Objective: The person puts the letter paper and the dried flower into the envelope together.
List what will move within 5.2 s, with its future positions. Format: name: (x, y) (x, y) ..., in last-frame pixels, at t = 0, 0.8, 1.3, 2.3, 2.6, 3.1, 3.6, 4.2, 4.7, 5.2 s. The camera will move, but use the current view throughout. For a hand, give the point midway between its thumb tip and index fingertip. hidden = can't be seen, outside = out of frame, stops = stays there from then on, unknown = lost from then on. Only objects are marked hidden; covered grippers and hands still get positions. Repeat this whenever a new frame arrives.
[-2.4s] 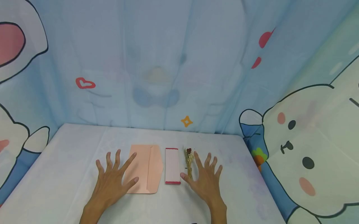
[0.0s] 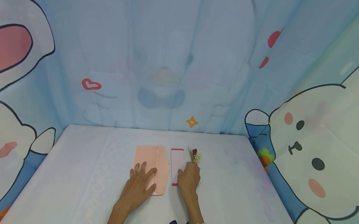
folded white letter paper with red edges: (177, 167) (176, 169) (180, 166) (164, 168) (163, 169) (161, 169) (160, 169) stops
right hand: (193, 166) (194, 166) (198, 163) (182, 166) (181, 165) (178, 165) (176, 165) (173, 164) stops

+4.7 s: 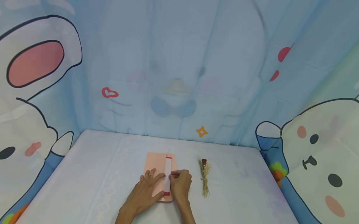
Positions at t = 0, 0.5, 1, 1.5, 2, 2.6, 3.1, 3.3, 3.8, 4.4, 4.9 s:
right hand: (181, 172) (180, 171) (178, 171) (176, 172) (175, 172) (175, 172) (180, 173) (195, 168) (216, 172) stops

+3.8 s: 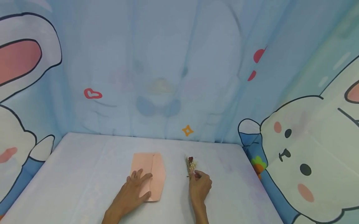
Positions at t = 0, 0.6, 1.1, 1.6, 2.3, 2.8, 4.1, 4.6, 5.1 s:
small dried flower bouquet: (191, 172) (192, 172) (191, 172) (188, 172) (180, 172) (174, 172) (161, 173) (158, 174) (156, 175)
right hand: (203, 169) (202, 171) (201, 171) (199, 171) (191, 170) (186, 169) (173, 170) (171, 171) (169, 171)

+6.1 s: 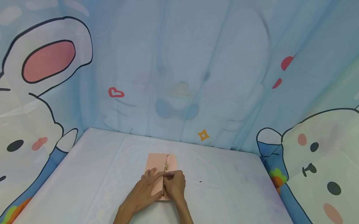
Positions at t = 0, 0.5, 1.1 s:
right hand: (175, 174) (174, 174) (189, 174)

